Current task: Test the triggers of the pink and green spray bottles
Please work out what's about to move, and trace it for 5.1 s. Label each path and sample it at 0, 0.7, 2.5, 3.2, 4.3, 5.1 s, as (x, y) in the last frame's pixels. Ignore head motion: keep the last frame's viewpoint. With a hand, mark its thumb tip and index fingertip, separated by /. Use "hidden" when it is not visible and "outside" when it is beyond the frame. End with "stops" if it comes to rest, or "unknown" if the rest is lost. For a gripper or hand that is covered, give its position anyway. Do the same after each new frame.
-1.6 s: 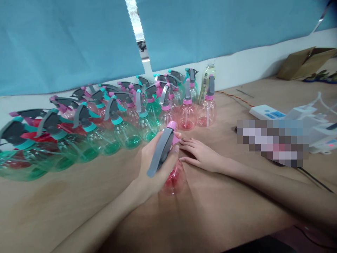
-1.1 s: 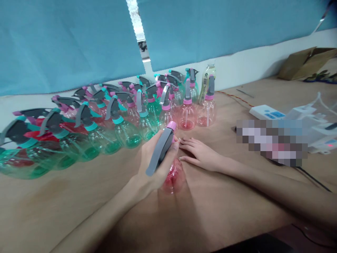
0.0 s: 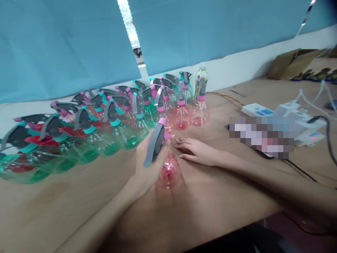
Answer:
pink spray bottle with grey trigger head: (165, 162) (203, 142) (218, 102) (219, 104) stops
pink spray bottle with grey trigger head: (162, 112) (162, 112) (162, 112) (162, 116) (175, 154) (163, 169)
left hand: (169, 140)/(167, 141) (217, 125)/(205, 115) (173, 125)/(166, 119) (168, 120)/(151, 114) (180, 151)/(165, 138) (166, 156)/(168, 141)
right hand: (180, 157)/(174, 149) (213, 163)/(205, 132) (213, 112)/(220, 96) (187, 138)/(185, 129) (176, 182)/(170, 147) (188, 172)/(179, 148)

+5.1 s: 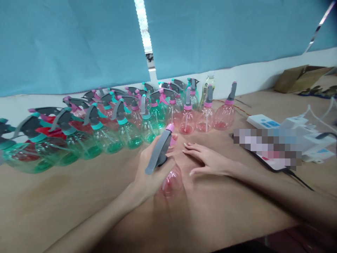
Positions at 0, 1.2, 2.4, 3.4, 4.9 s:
pink spray bottle with grey trigger head: (167, 171) (168, 167) (166, 162) stops
left hand: (171, 158)/(174, 144) (172, 157)/(178, 147) (169, 149)/(173, 139) (165, 152)/(169, 144) (168, 147)/(169, 141)
right hand: (190, 177)/(182, 152) (189, 168)/(183, 151) stops

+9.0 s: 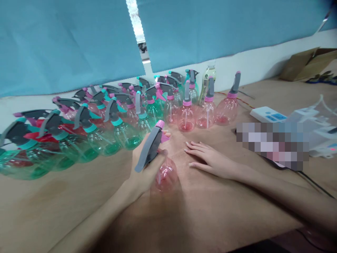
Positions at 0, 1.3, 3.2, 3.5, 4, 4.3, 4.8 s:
pink spray bottle with grey trigger head: (163, 164) (162, 165) hidden (162, 166) (165, 168) (166, 165) (175, 159)
left hand: (165, 150)/(168, 134) (163, 151)/(162, 142) unknown

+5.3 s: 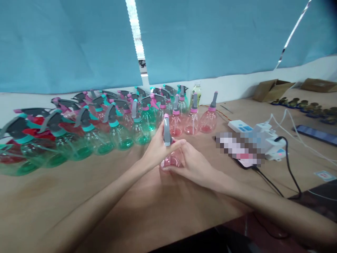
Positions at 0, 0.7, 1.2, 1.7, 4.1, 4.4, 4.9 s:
pink spray bottle with grey trigger head: (169, 150) (162, 136) (159, 127) (158, 124) stops
green spray bottle with grey trigger head: (7, 163) (7, 163) (7, 163) (7, 163) (53, 208) (109, 190) (151, 169)
left hand: (183, 142)/(170, 117) (148, 170)/(152, 163) (149, 170)/(153, 161) (150, 170)/(154, 161) (75, 196)/(79, 184) (125, 168)/(119, 153) (154, 151)/(158, 141)
right hand: (165, 167)/(169, 144) (159, 141)/(165, 131) (156, 131)/(163, 124) (155, 130)/(163, 117) (55, 229)/(62, 185) (109, 218)/(106, 174) (168, 176)/(162, 156)

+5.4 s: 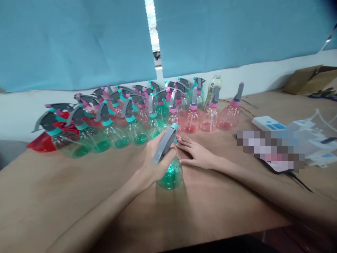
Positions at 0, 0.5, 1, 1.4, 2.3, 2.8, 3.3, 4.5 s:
left hand: (173, 149)/(177, 145) (173, 149)/(175, 148) (173, 147)/(175, 140) (174, 146)/(176, 137) (174, 146)/(176, 138) (174, 146)/(174, 144) (173, 144)/(173, 147) (172, 144)/(176, 134)
right hand: (178, 165)/(174, 144) (179, 164)/(174, 146) (180, 160)/(176, 146) (181, 158)/(177, 147) (182, 155)/(179, 146) stops

